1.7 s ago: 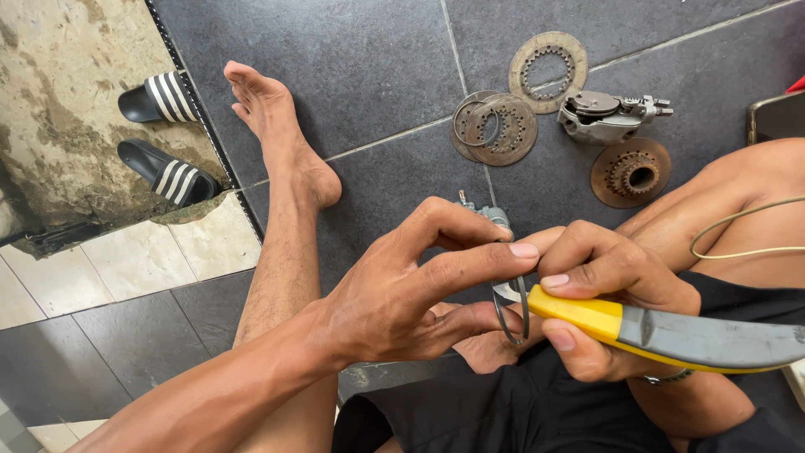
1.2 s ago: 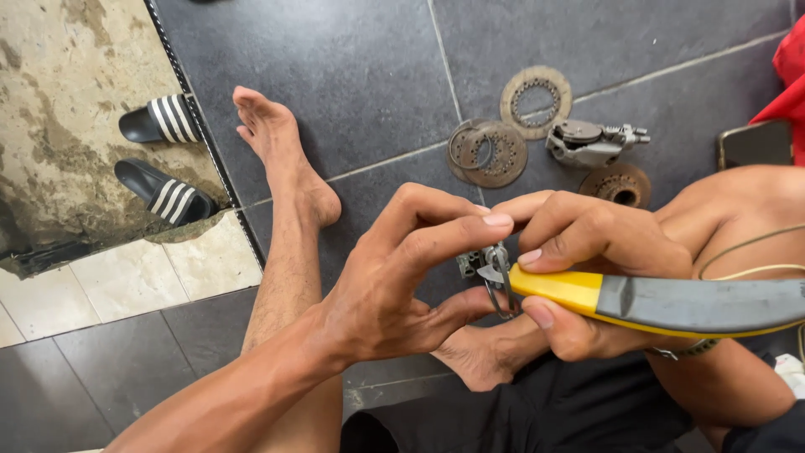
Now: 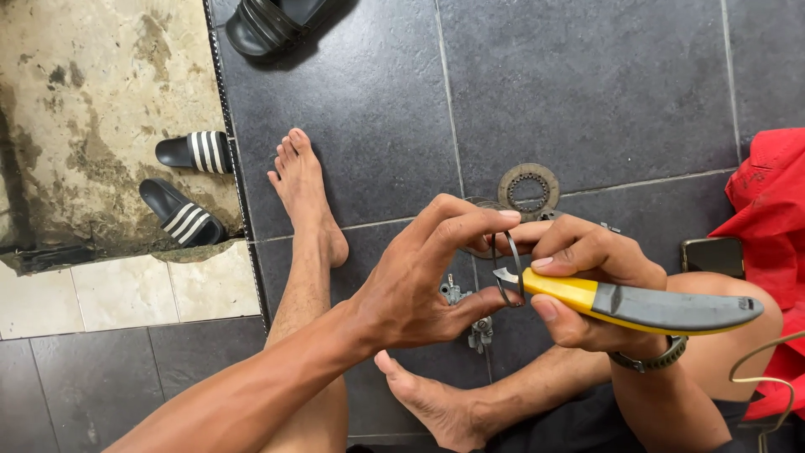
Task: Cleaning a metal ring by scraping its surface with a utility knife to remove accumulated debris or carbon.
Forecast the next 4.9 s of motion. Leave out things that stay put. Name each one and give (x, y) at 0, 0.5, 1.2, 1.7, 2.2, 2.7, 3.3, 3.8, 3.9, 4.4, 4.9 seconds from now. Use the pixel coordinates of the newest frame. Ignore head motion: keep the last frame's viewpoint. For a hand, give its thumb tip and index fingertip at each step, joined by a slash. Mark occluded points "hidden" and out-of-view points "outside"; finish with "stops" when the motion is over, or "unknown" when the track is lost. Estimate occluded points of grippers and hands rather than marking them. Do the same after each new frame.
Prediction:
yellow and gray utility knife: (629, 306) (642, 308) (649, 311) (645, 317) (644, 316) (645, 319) (645, 323) (640, 314) stops
thin metal ring: (507, 266) (514, 268) (516, 271) (516, 276) (514, 277) (515, 280) (516, 279) (511, 276) stops
left hand: (513, 303)/(508, 220) (515, 301)/(517, 227) (519, 308)/(517, 231) (518, 310)/(523, 242) (515, 313)/(520, 246) (514, 315)/(522, 249) (515, 318)/(523, 247) (513, 313)/(516, 243) (514, 316)/(517, 244) (511, 315)/(517, 245) (513, 314)/(513, 239)
right hand: (538, 302)/(548, 276) (546, 307)/(557, 277) (555, 311)/(563, 278) (542, 308)/(561, 287) (542, 310)/(556, 285) (542, 313)/(556, 288) (543, 317)/(560, 293) (536, 306)/(555, 282) (541, 309)/(556, 285) (540, 316)/(554, 290) (532, 309)/(550, 280)

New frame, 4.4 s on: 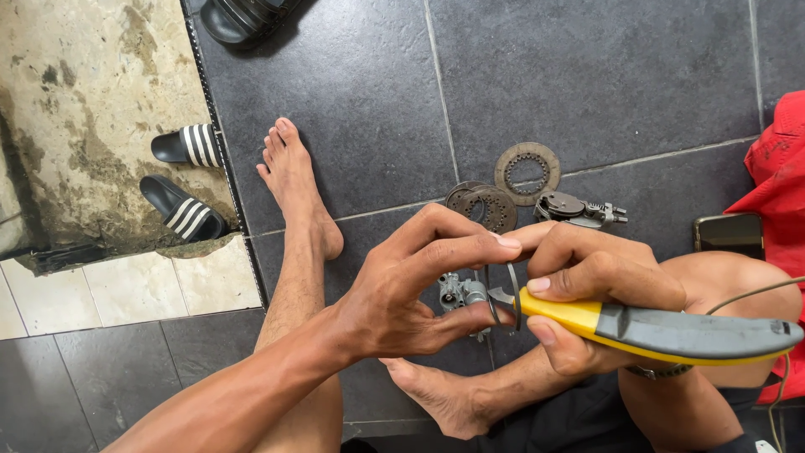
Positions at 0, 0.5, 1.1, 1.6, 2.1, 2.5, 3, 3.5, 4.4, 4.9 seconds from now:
yellow and gray utility knife: (645, 331) (640, 333) (642, 334) (643, 338) (644, 341) (643, 335) (694, 322) (676, 318) (656, 281) (670, 282)
thin metal ring: (502, 288) (499, 285) (497, 285) (499, 287) (500, 289) (499, 288) (496, 305) (480, 295) (466, 244) (477, 256)
left hand: (504, 326)/(507, 254) (505, 326)/(502, 248) (502, 328)/(497, 249) (504, 329)/(502, 250) (505, 333)/(503, 251) (502, 330)/(497, 247) (500, 348)/(496, 256) (493, 342)/(485, 246) (445, 285)/(472, 190) (436, 272)/(492, 201)
right hand: (536, 327)/(550, 300) (527, 319)/(544, 290) (528, 322)/(546, 290) (533, 325)/(546, 294) (528, 327)/(548, 298) (526, 318)/(544, 287) (606, 318)/(615, 280) (573, 318)/(581, 279) (567, 272)/(582, 240) (565, 284)/(579, 249)

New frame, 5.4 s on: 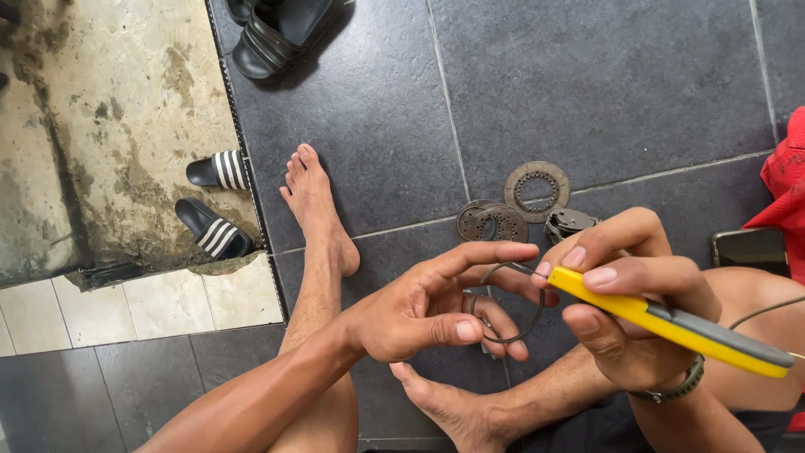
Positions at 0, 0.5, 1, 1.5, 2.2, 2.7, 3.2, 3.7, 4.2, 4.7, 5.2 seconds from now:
yellow and gray utility knife: (654, 318) (653, 311) (634, 339) (603, 356) (595, 351) (592, 352) stops
left hand: (478, 336)/(526, 247) (470, 326)/(524, 250) (473, 330)/(519, 253) (473, 320)/(519, 252) (472, 312)/(517, 249) stops
right hand: (576, 317)/(600, 281) (586, 301)/(611, 263) (562, 325)/(598, 287) (526, 336)/(556, 294) (521, 325)/(541, 291) (517, 329)/(538, 295) stops

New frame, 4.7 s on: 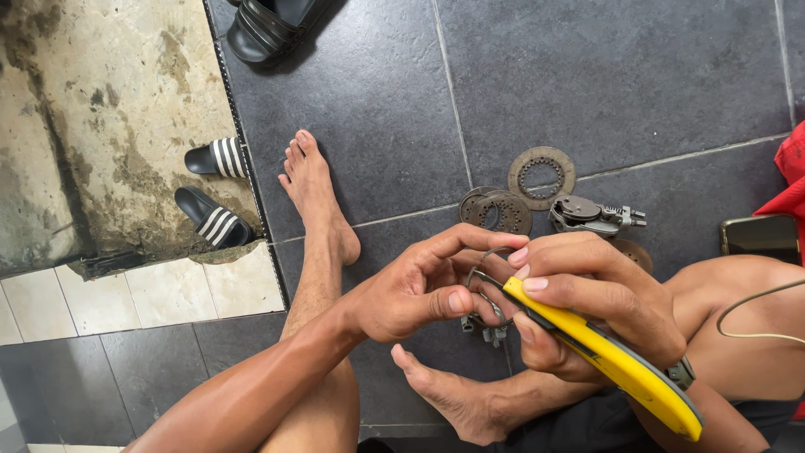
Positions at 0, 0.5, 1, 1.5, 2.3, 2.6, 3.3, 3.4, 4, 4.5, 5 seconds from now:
yellow and gray utility knife: (596, 347) (595, 350) (592, 355) (591, 355) (593, 345) (601, 330) (594, 325) (593, 323) (596, 329) stops
left hand: (473, 303)/(515, 240) (473, 304)/(515, 241) (473, 303)/(515, 241) (471, 304)/(516, 242) (468, 293)/(522, 242) (469, 270)/(521, 231) (482, 300)/(521, 236) stops
right hand: (516, 323)/(537, 289) (515, 324)/(536, 287) (512, 328)/(532, 296) (512, 331)/(534, 297) (508, 314)/(530, 287) (517, 296)/(542, 267) (510, 288)/(527, 269) (513, 291)/(528, 267) (510, 297)/(535, 267) (508, 295)/(533, 271) (505, 298)/(532, 277)

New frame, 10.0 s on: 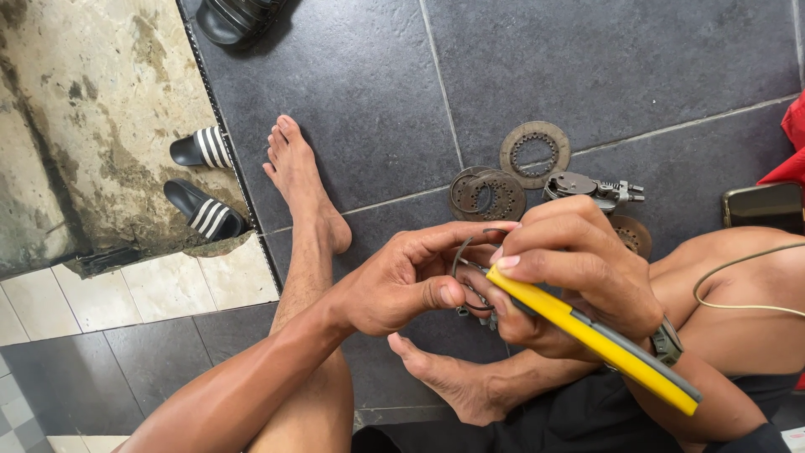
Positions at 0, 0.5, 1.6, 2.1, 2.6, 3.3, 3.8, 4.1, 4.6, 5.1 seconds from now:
yellow and gray utility knife: (581, 328) (584, 329) (582, 325) (579, 325) (575, 328) (572, 328) (577, 329) (579, 329) (581, 324) (651, 295)
left hand: (467, 301)/(509, 228) (467, 305)/(506, 232) (466, 301)/(505, 230) (464, 298)/(506, 230) (461, 296)/(506, 231) (456, 286)/(501, 233) (454, 276)/(504, 241) (454, 275)/(506, 244) (452, 277)/(502, 244) (457, 284)/(516, 229)
right hand: (489, 290)/(512, 272) (490, 290)/(508, 266) (491, 285)/(508, 266) (489, 289)/(510, 265) (492, 292)/(516, 270) (489, 290)/(513, 270) (492, 287)/(516, 269) (495, 291)/(516, 270) (497, 285)/(519, 261) (561, 246)/(597, 216)

